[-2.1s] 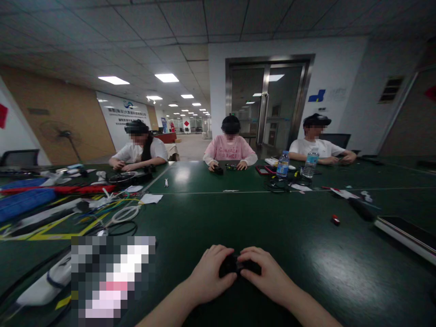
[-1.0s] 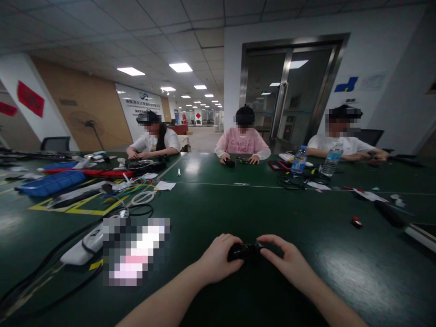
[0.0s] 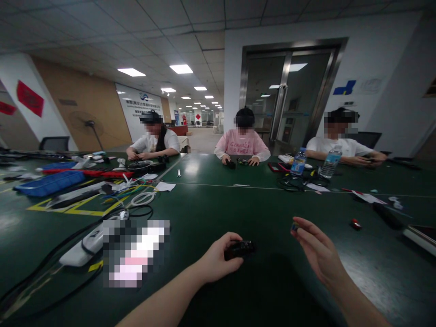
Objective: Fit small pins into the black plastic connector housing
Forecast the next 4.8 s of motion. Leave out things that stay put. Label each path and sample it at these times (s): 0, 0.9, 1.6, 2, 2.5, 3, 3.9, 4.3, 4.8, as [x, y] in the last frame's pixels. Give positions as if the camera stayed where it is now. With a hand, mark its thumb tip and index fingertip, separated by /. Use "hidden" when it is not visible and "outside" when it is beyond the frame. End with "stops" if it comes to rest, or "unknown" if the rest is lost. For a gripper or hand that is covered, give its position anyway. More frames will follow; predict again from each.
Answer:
small metal pin insert: [294, 228] [267, 242] [251, 252] stops
left hand: [241, 264]/[243, 243] [244, 268]/[246, 245] [244, 270]/[246, 248] [245, 272]/[247, 250] [243, 261]/[244, 244] [243, 266]/[244, 242] stops
right hand: [298, 229]/[295, 220] [267, 247]/[264, 237] [255, 259]/[249, 253] [254, 268]/[248, 260] [257, 263]/[249, 248] [257, 260]/[248, 252] [255, 264]/[247, 247] [253, 262]/[244, 251] [255, 260]/[245, 250]

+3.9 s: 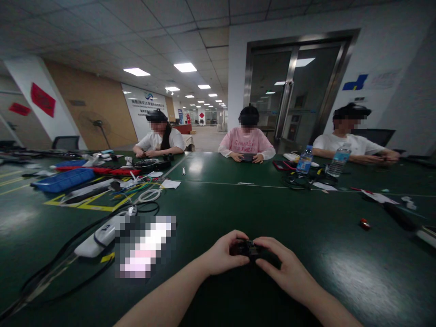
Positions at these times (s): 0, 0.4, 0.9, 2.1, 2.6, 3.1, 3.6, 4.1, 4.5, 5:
small metal pin insert: [252, 250] [253, 250] [253, 248] [253, 251] [253, 253] [253, 250] [253, 253] [254, 252] [267, 240] [284, 230]
right hand: [260, 261]/[252, 244] [258, 259]/[250, 248] [260, 257]/[250, 246] [259, 259]/[252, 250] [257, 261]/[250, 250] [258, 258]/[252, 248] [257, 261]/[251, 252] [258, 259]/[251, 251] [269, 245]/[265, 235] [285, 234]/[281, 225]

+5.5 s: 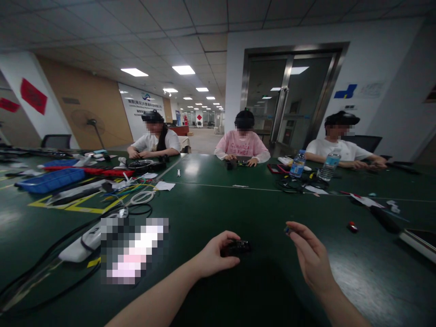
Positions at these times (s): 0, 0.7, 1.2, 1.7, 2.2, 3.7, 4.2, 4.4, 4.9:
small metal pin insert: [279, 232] [284, 231] [266, 239] [241, 250] [243, 251] stops
left hand: [238, 263]/[240, 242] [237, 264]/[240, 242] [238, 265]/[241, 243] [239, 267]/[242, 244] [239, 264]/[241, 243] [238, 258]/[245, 251] [237, 257]/[243, 251] [237, 258]/[241, 249] [237, 259]/[243, 253]

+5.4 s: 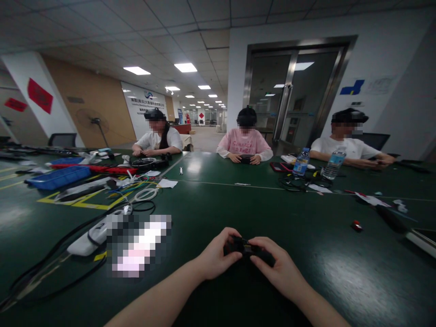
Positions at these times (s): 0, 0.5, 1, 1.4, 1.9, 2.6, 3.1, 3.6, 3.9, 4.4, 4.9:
left hand: [239, 257]/[241, 239] [242, 266]/[243, 239] [242, 263]/[243, 243] [242, 264]/[243, 243] [241, 260]/[242, 240] [242, 263]/[243, 243] [242, 261]/[243, 243] [243, 266]/[244, 245] stops

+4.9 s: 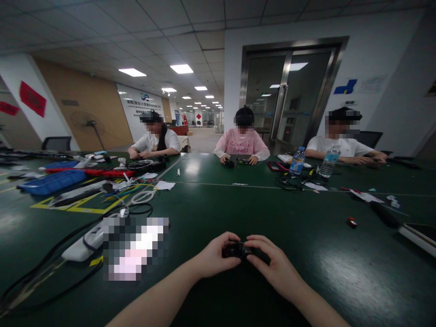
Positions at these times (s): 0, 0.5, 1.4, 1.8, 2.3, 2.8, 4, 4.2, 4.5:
small metal pin insert: [246, 250] [264, 232] [282, 224] [277, 228] [252, 243] [242, 249] stops
right hand: [251, 256]/[244, 246] [266, 237]/[262, 226] [283, 229]/[281, 218] [276, 234]/[275, 222] [256, 249]/[251, 240] [248, 259]/[240, 248] [251, 257]/[245, 240] [251, 257]/[245, 244] [251, 256]/[244, 246]

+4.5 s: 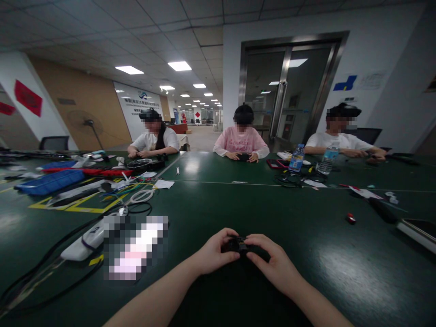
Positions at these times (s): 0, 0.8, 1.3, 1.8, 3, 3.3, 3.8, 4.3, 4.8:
left hand: [238, 259]/[239, 239] [239, 259]/[240, 240] [238, 259]/[239, 236] [239, 259]/[240, 240] [238, 261]/[241, 239] [239, 261]/[243, 243] [239, 263]/[243, 240] [239, 263]/[236, 223] [239, 264]/[238, 225]
right hand: [250, 253]/[243, 243] [250, 254]/[244, 250] [250, 254]/[244, 241] [251, 255]/[245, 241] [250, 256]/[245, 241] [251, 258]/[245, 241] [251, 260]/[245, 242] [251, 259]/[245, 238] [252, 259]/[248, 232]

